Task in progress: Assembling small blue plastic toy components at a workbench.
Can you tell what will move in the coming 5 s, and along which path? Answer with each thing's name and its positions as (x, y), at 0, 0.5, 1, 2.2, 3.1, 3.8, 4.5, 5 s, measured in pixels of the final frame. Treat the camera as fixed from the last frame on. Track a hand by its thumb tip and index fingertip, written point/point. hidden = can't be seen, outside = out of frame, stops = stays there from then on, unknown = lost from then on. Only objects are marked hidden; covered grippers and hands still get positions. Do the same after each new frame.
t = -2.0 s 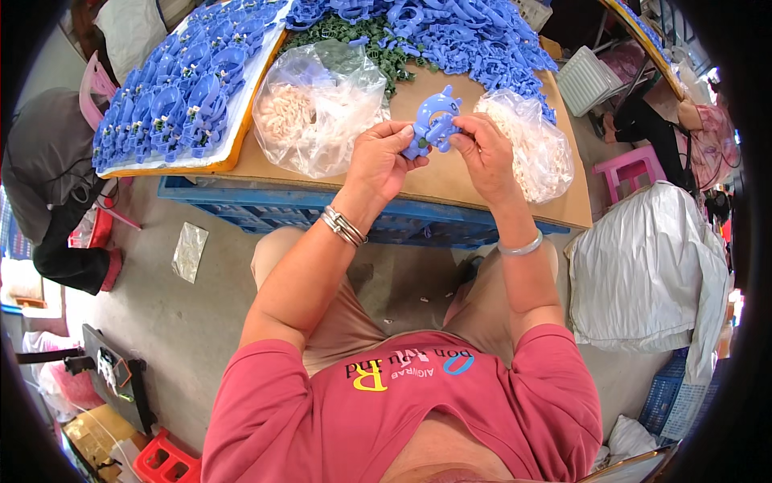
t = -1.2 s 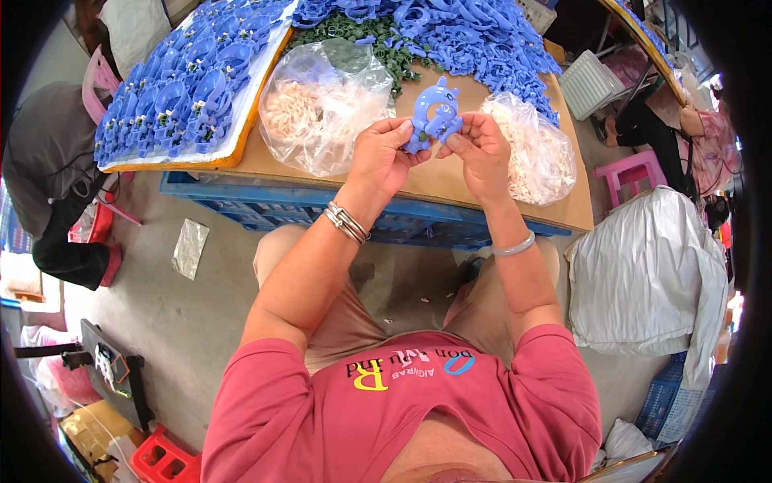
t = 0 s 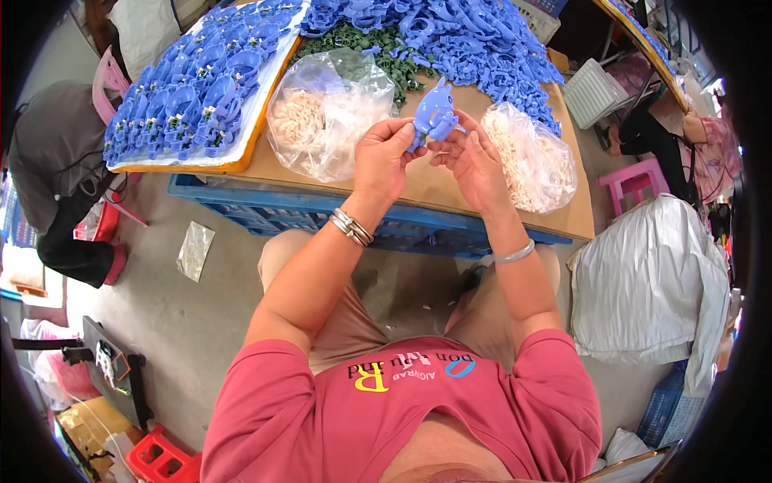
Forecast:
blue plastic toy shell with fitted parts: (433, 116) (456, 127) (327, 45) hidden hidden hidden hidden hidden
left hand: (408, 127)/(413, 123) (436, 147)/(443, 134) (316, 80)/(308, 66) (260, 31)/(258, 33) (440, 238)/(443, 244) (438, 216)/(445, 209) (422, 199)/(430, 190) (407, 193)/(417, 183)
right hand: (471, 133)/(452, 115) (482, 138)/(448, 127) (464, 138)/(441, 127) (448, 162)/(433, 151) (438, 157)/(430, 142) (442, 128)/(432, 113) (474, 45)/(477, 32) (473, 38)/(468, 18)

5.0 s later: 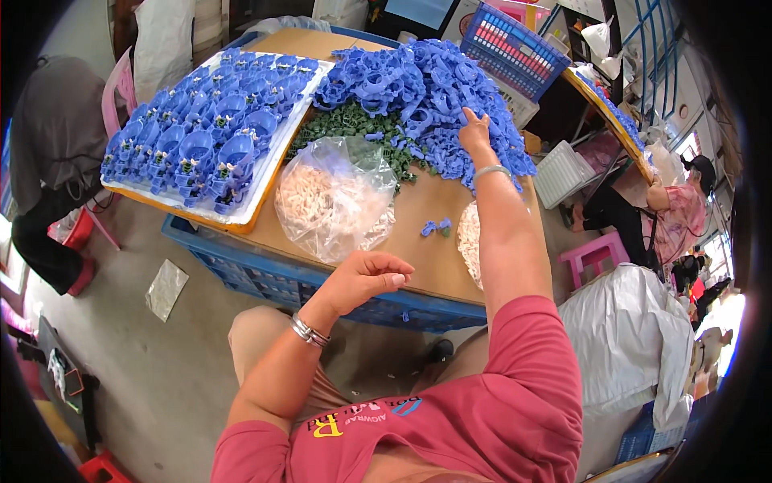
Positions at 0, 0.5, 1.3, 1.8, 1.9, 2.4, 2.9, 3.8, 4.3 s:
blue plastic toy shell with round opening: hidden hidden (449, 174) (439, 240) (436, 244) (382, 228) (394, 235) (401, 228) (385, 228)
small blue plastic peg: (428, 228) (428, 228) (428, 228) (428, 228) (428, 228) (428, 228) (428, 228) (439, 251) hidden
left hand: (401, 279)/(410, 270) (403, 273)/(410, 267) (400, 240)/(405, 238) (411, 245)/(425, 231) (416, 257)/(427, 237) (359, 212)/(383, 206) (371, 215)/(397, 218) (383, 213)/(399, 211) (372, 216)/(382, 208)
right hand: (465, 130)/(464, 110) (463, 122)/(465, 118) (445, 185)/(445, 170) (446, 275)/(443, 268) (439, 281)/(436, 275) (454, 250)/(453, 236) (445, 222)/(442, 213) (438, 251)/(439, 246) (424, 207)/(423, 201)

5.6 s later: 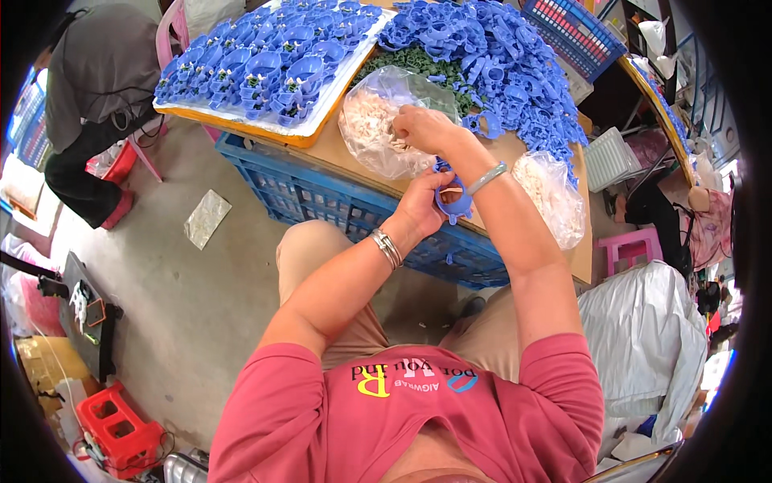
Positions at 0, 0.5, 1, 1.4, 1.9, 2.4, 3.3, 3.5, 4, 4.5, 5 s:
blue plastic toy shell with round opening: (451, 193) (453, 176) (480, 176) (481, 200) (486, 174) (496, 181) (497, 184) (496, 187) (484, 181) stops
small cream plastic part: hidden (498, 115) (504, 140) (507, 160) (511, 185) (489, 191) (488, 199) (486, 197) (471, 189) (472, 182) (472, 182)
left hand: (450, 171)/(453, 166) (424, 144)/(457, 151) (455, 153)/(480, 152) (468, 175)/(476, 177) (468, 169)/(486, 172) (477, 178)/(493, 176) (478, 182)/(494, 180) (476, 180)/(492, 179) (467, 176)/(483, 173) stops
right hand: (408, 131)/(402, 131) (500, 128)/(497, 121) (495, 202)/(491, 198) (507, 193)/(503, 192) (519, 191)/(516, 184) (494, 197)/(493, 196) (492, 200)/(496, 197) (494, 201)/(498, 196) (532, 195)/(537, 189) (552, 200)/(549, 199) (561, 202)/(559, 202)

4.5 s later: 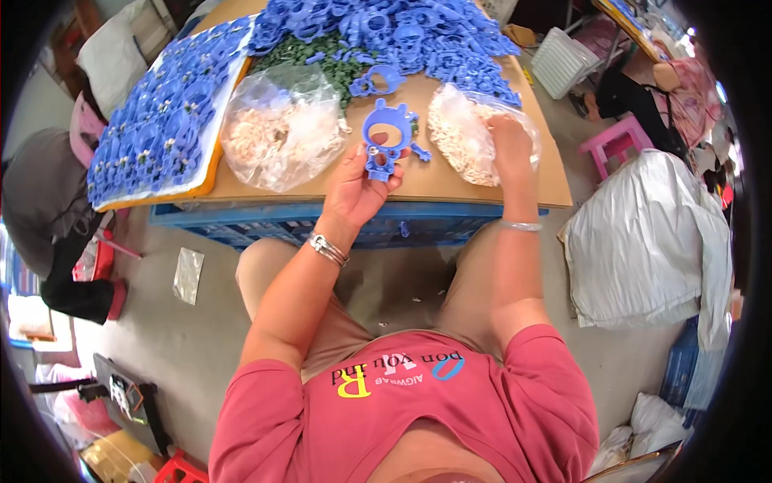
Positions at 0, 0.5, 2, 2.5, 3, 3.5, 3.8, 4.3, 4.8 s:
small cream plastic part: hidden hidden (441, 138) (415, 145) (417, 143) (405, 153) (408, 147) stops
left hand: (361, 144)/(383, 133) (358, 145)/(382, 136) (376, 150)/(385, 129) (371, 147)/(381, 128) (373, 150)/(384, 129) (362, 141)/(376, 123) (368, 148)/(376, 123) (385, 157)/(387, 132) (386, 160)/(389, 133)
right hand: (493, 128)/(490, 128) (504, 126)/(503, 127) (454, 138)/(444, 130) (427, 141)/(421, 141) (420, 141)/(422, 136) (413, 156)/(409, 152) (419, 150)/(422, 146) (411, 151)/(414, 146) (412, 148)/(417, 145)

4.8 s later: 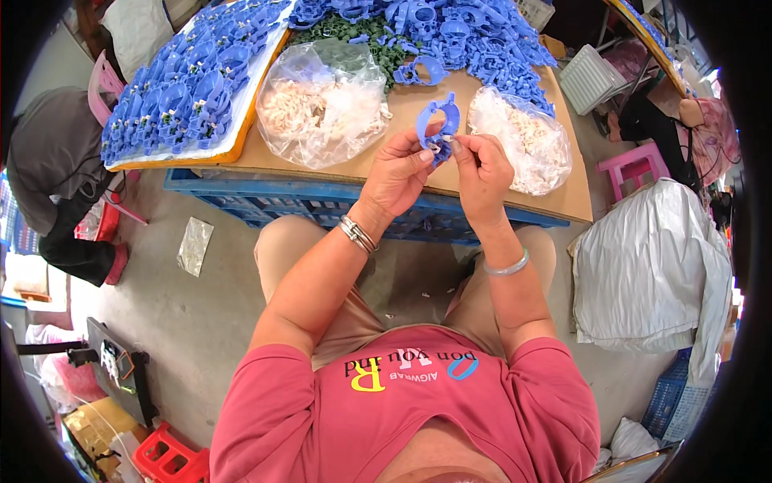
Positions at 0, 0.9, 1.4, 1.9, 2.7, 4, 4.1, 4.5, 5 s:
blue plastic toy shell with round opening: (437, 128) (435, 126) (441, 128) (444, 130) (447, 135) (442, 134) (437, 133) (412, 114) (418, 118)
small cream plastic part: (448, 138) (442, 142) (443, 141) hidden hidden hidden (441, 148) (418, 130) (424, 136)
left hand: (430, 150)/(435, 124) (418, 137)/(431, 120) (425, 141)/(433, 119) (425, 146)/(435, 124) (426, 143)/(440, 128) (419, 137)/(433, 128) (414, 134)/(431, 129) (395, 121)/(408, 118) (403, 127)/(417, 121)
right hand: (456, 143)/(461, 140) (452, 147)/(457, 143) (449, 150)/(453, 149) (444, 151)/(450, 147) (442, 151)/(446, 150) (445, 146)/(447, 139) (462, 136)/(465, 127) (478, 137)/(477, 131) (465, 148)/(461, 140)

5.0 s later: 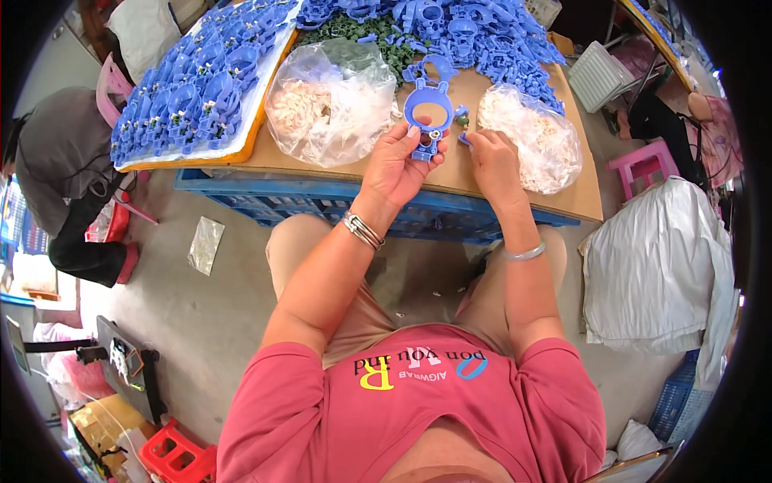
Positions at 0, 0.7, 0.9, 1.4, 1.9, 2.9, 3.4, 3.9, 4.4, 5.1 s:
blue plastic toy shell with round opening: (428, 117) (417, 117) (423, 119) (442, 129) (430, 123) (400, 109) (396, 108) (415, 110) (434, 119) (431, 116)
small dark green plastic part: (462, 120) (462, 120) (462, 120) (462, 120) (462, 120) (462, 120) (462, 120) (476, 118) (467, 131) (455, 139)
left hand: (413, 126)/(427, 120) (403, 119)/(414, 118) (402, 120)/(416, 120) (425, 136)/(433, 127) (421, 134)/(423, 123) (391, 116)/(392, 107) (374, 112)/(388, 108) (387, 115)/(408, 112) (410, 122)/(428, 117) (411, 124)/(421, 113)
right hand: (476, 147)/(471, 139) (472, 143)/(473, 132) (467, 141)/(469, 133) (451, 149)/(452, 147) (440, 154)/(437, 143) (444, 141)/(445, 143) (469, 116)/(469, 115) (479, 115)/(476, 110) (473, 136)/(471, 123) (454, 148)/(453, 131)

